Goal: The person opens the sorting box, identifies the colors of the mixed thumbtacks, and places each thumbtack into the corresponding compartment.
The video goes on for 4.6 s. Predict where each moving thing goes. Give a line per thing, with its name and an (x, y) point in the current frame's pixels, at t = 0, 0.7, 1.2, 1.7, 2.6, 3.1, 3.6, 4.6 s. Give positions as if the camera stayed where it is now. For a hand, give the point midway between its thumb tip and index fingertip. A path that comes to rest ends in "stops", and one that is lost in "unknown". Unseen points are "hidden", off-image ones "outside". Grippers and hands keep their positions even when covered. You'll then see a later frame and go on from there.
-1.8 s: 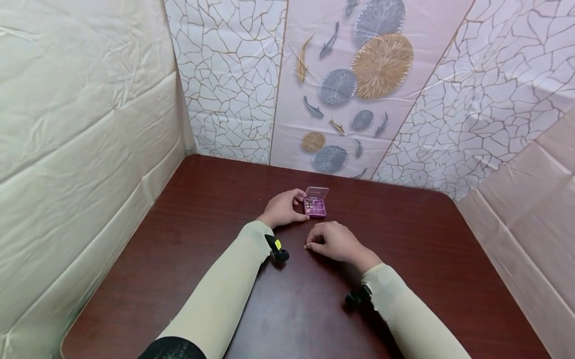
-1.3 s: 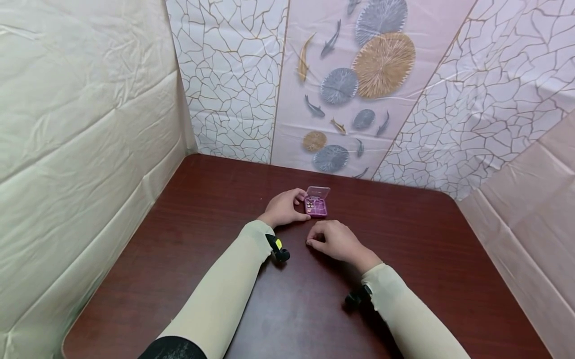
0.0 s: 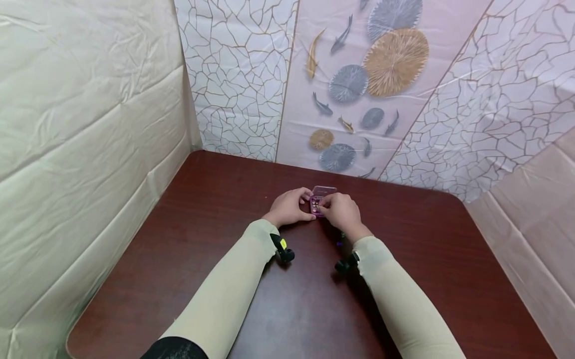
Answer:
green thumbtack: hidden hidden (341, 227) (341, 227) (333, 204) (322, 203) (322, 203) hidden
right hand: (324, 208) (324, 208) (343, 201) (350, 224) (339, 205) (328, 202) (328, 201) (344, 217)

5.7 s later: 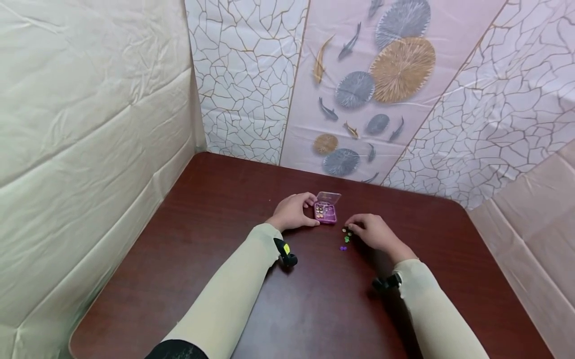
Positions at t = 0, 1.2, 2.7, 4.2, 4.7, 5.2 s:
green thumbtack: (344, 230) (335, 209) hidden hidden hidden hidden
green thumbtack: (349, 234) (349, 234) (349, 234) (333, 208) stops
right hand: (351, 226) (340, 210) (356, 226) (339, 209) stops

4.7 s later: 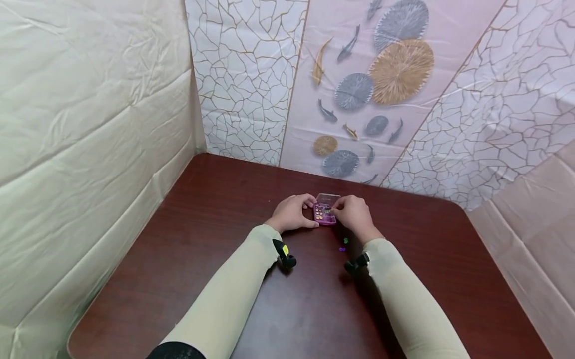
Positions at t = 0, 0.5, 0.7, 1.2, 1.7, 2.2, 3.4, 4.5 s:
green thumbtack: (346, 239) (346, 239) (346, 239) (346, 239) (346, 239) (346, 239) (342, 235) (327, 211)
right hand: (338, 211) (338, 210) (338, 211) (341, 212) (351, 234) (352, 235) (349, 233) (333, 210)

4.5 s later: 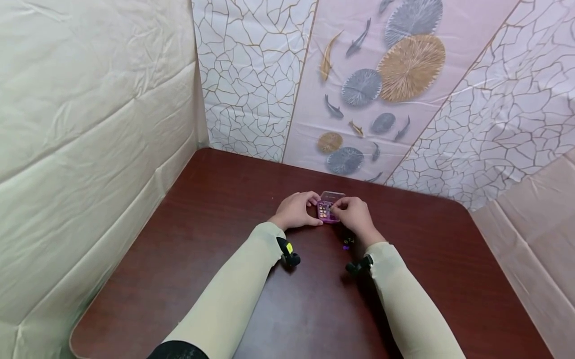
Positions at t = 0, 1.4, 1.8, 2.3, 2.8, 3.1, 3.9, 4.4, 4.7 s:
green thumbtack: (346, 241) (346, 241) (346, 241) (343, 219) (335, 208) (335, 208) (334, 209) hidden hidden
right hand: (338, 208) (352, 236) (352, 240) (350, 218) (340, 209) (340, 209) (340, 210) (353, 229) (355, 238)

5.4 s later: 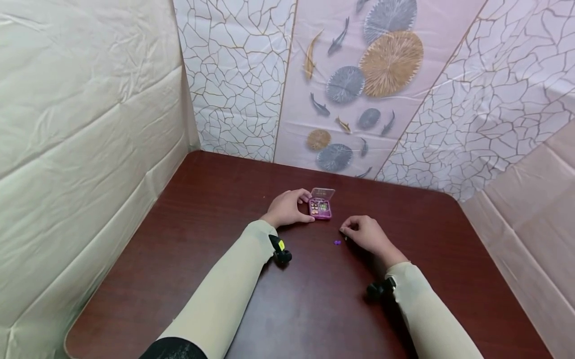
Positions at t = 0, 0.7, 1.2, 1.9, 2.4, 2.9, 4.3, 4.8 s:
green thumbtack: (341, 230) (339, 229) (334, 208) (328, 203) hidden hidden hidden hidden
green thumbtack: (346, 238) (346, 238) (346, 238) (346, 238) (346, 238) (346, 238) (343, 224) (326, 203)
right hand: (347, 229) (346, 228) (340, 209) (332, 206) (334, 206) (347, 227) (347, 223) (331, 203)

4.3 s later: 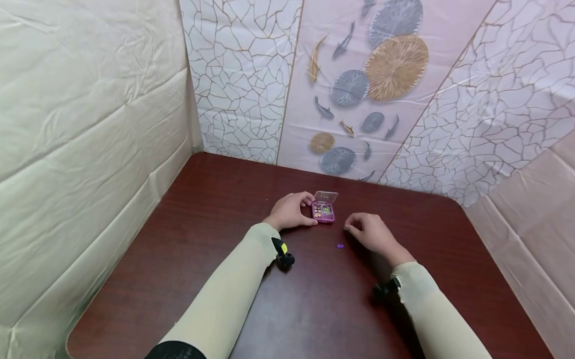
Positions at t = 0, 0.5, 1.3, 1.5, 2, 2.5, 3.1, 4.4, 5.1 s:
green thumbtack: (346, 227) (329, 206) (326, 206) (326, 206) hidden hidden hidden hidden hidden
purple thumbtack: (341, 245) (341, 245) (341, 245) (341, 245) (341, 245) (341, 245) (343, 248) (327, 213) hidden
right hand: (350, 226) (334, 206) (331, 207) (331, 206) (342, 220) (347, 245) (349, 248) (331, 214) (343, 233)

